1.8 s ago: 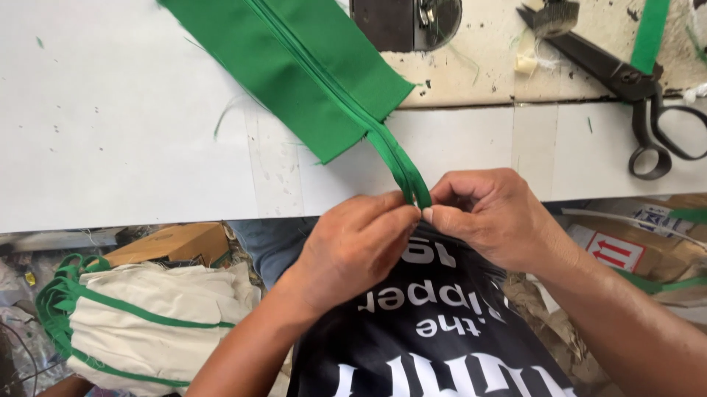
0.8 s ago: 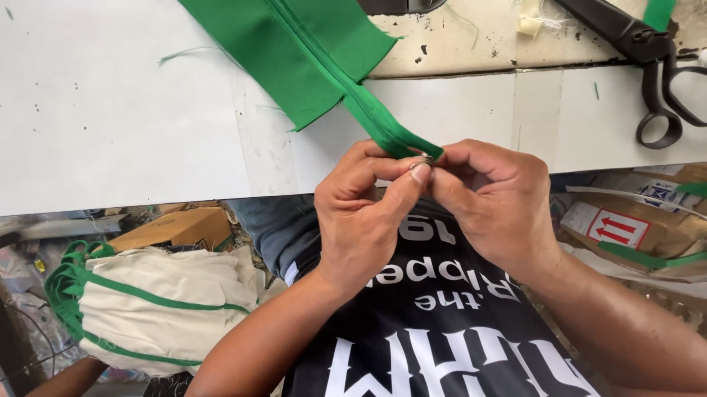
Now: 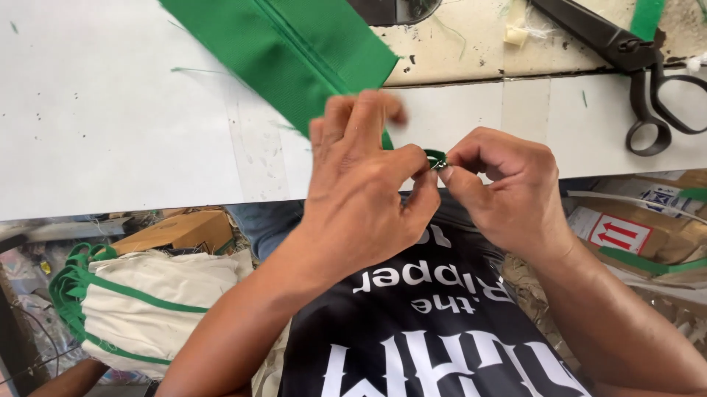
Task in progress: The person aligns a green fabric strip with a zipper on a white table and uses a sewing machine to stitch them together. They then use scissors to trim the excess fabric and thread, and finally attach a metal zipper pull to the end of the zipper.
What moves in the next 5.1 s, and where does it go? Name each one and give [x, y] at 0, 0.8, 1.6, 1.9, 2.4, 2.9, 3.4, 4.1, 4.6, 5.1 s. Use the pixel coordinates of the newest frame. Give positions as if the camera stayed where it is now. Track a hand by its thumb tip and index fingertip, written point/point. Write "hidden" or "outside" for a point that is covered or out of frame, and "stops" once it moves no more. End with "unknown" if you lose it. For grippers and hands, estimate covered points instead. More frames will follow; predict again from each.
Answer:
green fabric panel with zipper: [289, 42] [301, 62] [297, 52] [300, 54] [297, 54] [301, 57] [298, 57] [295, 53] [289, 50] [289, 55]
metal zipper slider: [439, 165] [460, 150] [457, 142] [462, 157] [470, 157] [465, 174] hidden hidden [461, 155] [456, 167]
left hand: [430, 169]/[407, 182] [453, 160]/[437, 183] [452, 166]/[454, 133] [444, 194]/[470, 101] [453, 165]/[451, 164] [455, 170]/[457, 178] [456, 174]/[454, 181] [448, 175]/[452, 179] [448, 156]/[450, 161] [449, 162]/[451, 170]
right hand: [448, 168]/[453, 181] [469, 158]/[470, 166] [467, 152]/[472, 121] [473, 161]/[466, 166] [475, 160]/[483, 153] [473, 178]/[468, 180] [469, 189]/[467, 182] [461, 188]/[458, 186] [464, 167]/[468, 165] [463, 170]/[461, 167]

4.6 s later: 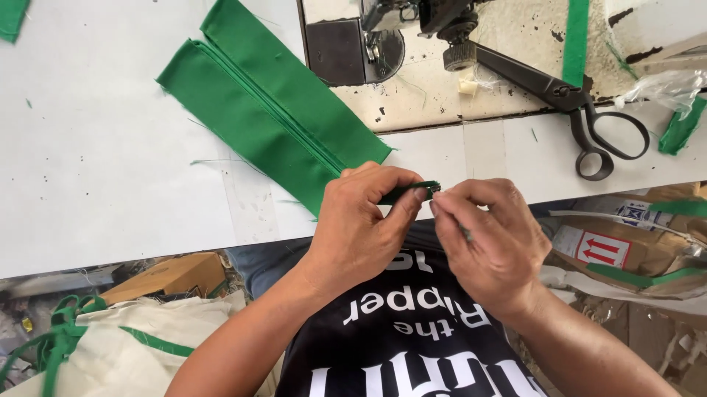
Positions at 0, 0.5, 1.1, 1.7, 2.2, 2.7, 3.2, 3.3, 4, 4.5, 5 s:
green fabric panel with zipper: [276, 110] [277, 116] [260, 99] [263, 104] [256, 97] [264, 91] [283, 88] stops
metal zipper slider: [432, 190] [427, 202] [405, 195] hidden hidden hidden hidden hidden hidden [279, 87] hidden
left hand: [421, 190]/[423, 195] [422, 196]/[425, 203] [411, 204]/[409, 211] [412, 206]/[405, 215] [396, 200]/[394, 208] [387, 201]/[385, 206] [403, 205]/[398, 205] [399, 202]/[398, 206] [389, 182]/[384, 198] [284, 87]/[278, 104] [180, 36]/[180, 32]
right hand: [436, 200]/[439, 198] [436, 202]/[434, 199] [423, 195]/[422, 204] [424, 196]/[420, 192] [426, 193]/[423, 192] [397, 233]/[398, 204] [404, 216]/[410, 214] [404, 214]/[408, 212] [403, 224]/[395, 196] [403, 219]/[397, 206] [407, 224]/[398, 206]

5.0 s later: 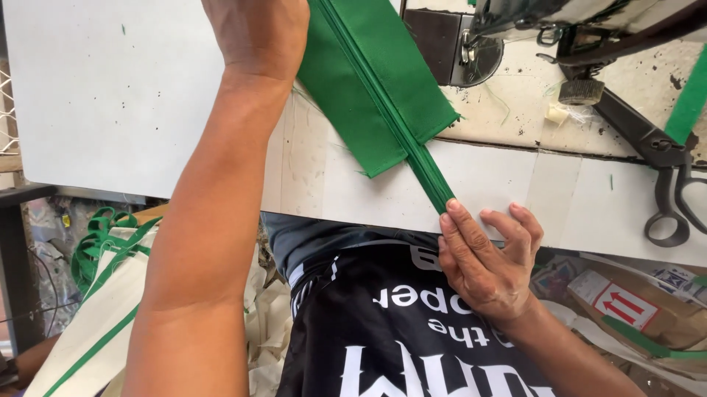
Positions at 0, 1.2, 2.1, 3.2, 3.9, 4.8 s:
green fabric panel with zipper: [362, 68] [367, 69] [274, 72] [302, 117] [275, 120] [275, 120]
long green fabric strip: [689, 99] [689, 99] [689, 99] outside [429, 275] [365, 173]
left hand: outside outside [263, 49]/[240, 20] [413, 204]/[406, 158] [414, 275]/[448, 256] [388, 190]/[418, 173]
right hand: [444, 236]/[440, 216] [453, 238]/[445, 224] outside outside [484, 315]/[467, 283] [467, 279]/[524, 234]

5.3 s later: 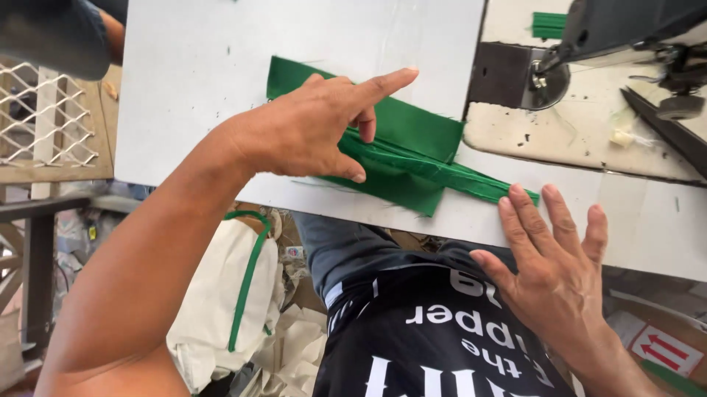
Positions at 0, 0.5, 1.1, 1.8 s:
green fabric panel with zipper: [370, 143] [363, 131] stops
left hand: [353, 170]/[416, 74] [486, 190]/[490, 190] [468, 184]/[490, 190] [458, 178]/[487, 187]
right hand: [474, 250]/[502, 202] [474, 247]/[501, 200] [490, 253]/[520, 210] [486, 253]/[515, 209]

